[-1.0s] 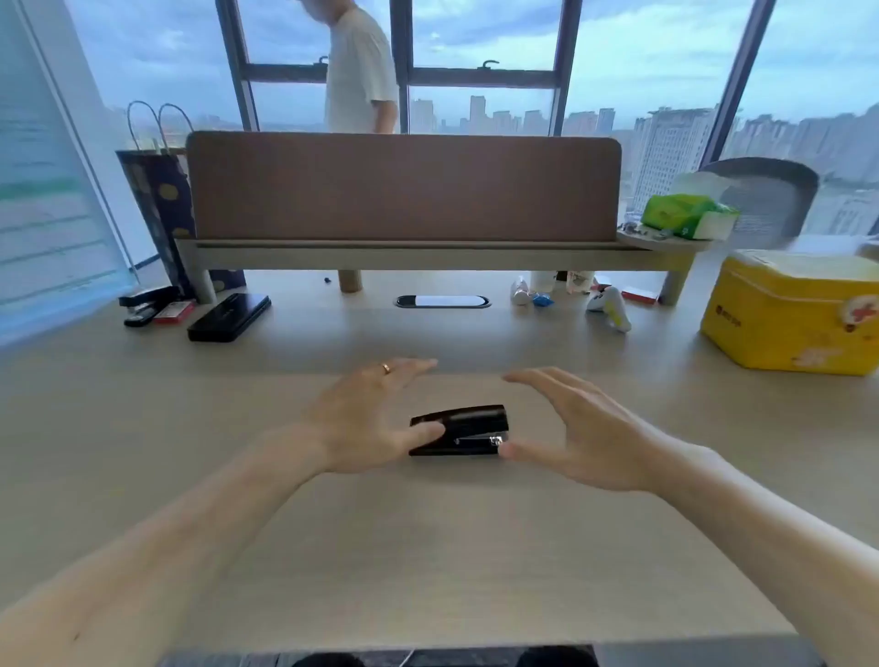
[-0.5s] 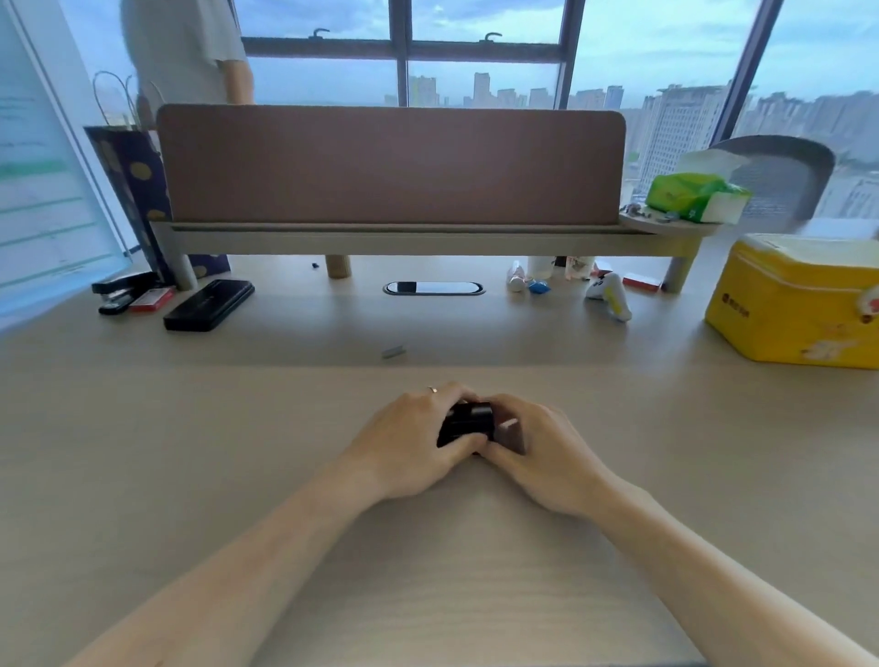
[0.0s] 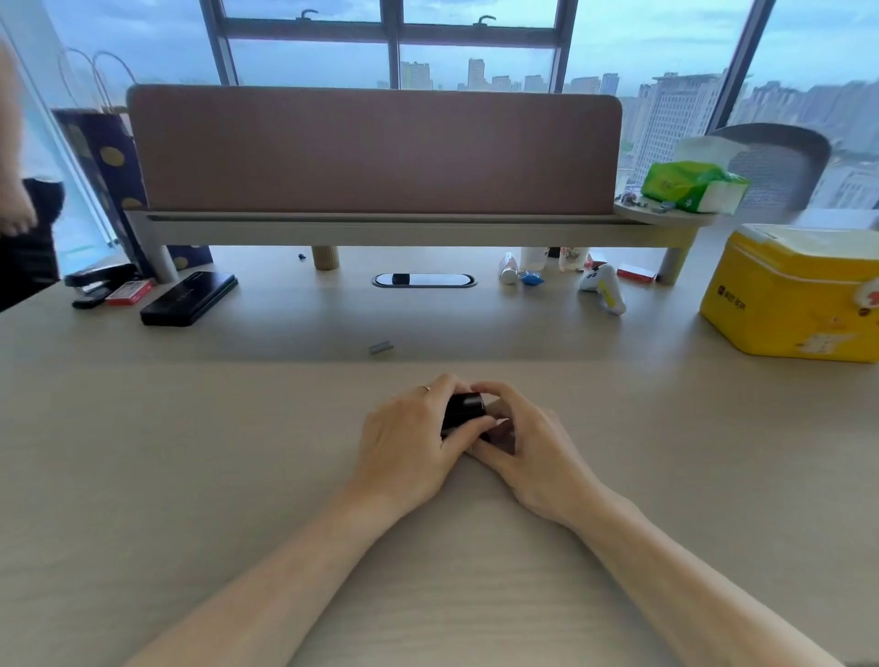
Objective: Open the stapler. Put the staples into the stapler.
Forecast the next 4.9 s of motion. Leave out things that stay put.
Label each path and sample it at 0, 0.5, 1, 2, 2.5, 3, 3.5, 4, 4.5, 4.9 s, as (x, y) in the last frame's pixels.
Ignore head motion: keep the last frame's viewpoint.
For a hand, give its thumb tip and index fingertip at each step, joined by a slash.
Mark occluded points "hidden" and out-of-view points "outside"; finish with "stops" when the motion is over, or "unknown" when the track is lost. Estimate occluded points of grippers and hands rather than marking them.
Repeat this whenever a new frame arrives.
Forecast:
black stapler: (461, 415) (424, 434) (415, 434) (404, 432) (411, 430) (421, 433) (421, 433) (423, 438) stops
silver strip of staples: (380, 348) (380, 348) (380, 348) (380, 348) (396, 341) (438, 370) (447, 379) (450, 416) stops
left hand: (493, 412)/(470, 394) (350, 353)/(371, 369) (324, 404)/(353, 373) (383, 345)/(378, 332) (382, 344)/(389, 334) (428, 375)/(440, 363) (438, 387)/(431, 381) (441, 418)/(443, 414) (450, 421)/(450, 419) (429, 430)/(423, 426)
right hand: (465, 440)/(468, 391) (468, 444)/(464, 428) (467, 442)/(463, 430) (462, 443)/(462, 413) (463, 421)/(463, 406) (451, 353)/(446, 381) (457, 381)/(458, 380) (470, 435)/(468, 423) (474, 432)/(468, 423) (482, 430)/(483, 419)

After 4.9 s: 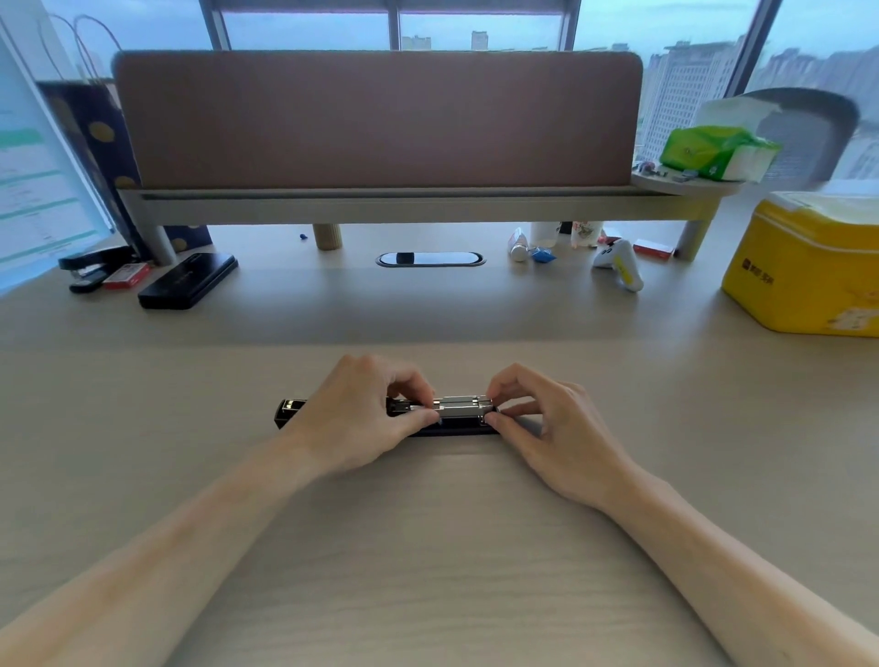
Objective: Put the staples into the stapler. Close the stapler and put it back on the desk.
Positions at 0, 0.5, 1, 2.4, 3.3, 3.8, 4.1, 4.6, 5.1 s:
black stapler: (439, 421) (422, 417) (429, 410) (465, 411) (441, 410) (396, 293) (389, 277) (386, 272) (386, 268)
left hand: (439, 414)/(433, 410) (348, 443)/(362, 411) (421, 390)/(424, 339) (474, 353)/(433, 409) (415, 425)/(402, 397) (385, 311)/(368, 294) (381, 293)/(367, 280) (379, 283)/(365, 271) (380, 280)/(364, 267)
right hand: (495, 413)/(496, 402) (489, 419)/(485, 394) (481, 423)/(483, 395) (479, 434)/(486, 361) (463, 455)/(483, 373) (435, 421)/(455, 354) (435, 412)/(450, 347) (434, 404)/(448, 341) (435, 405)/(447, 341)

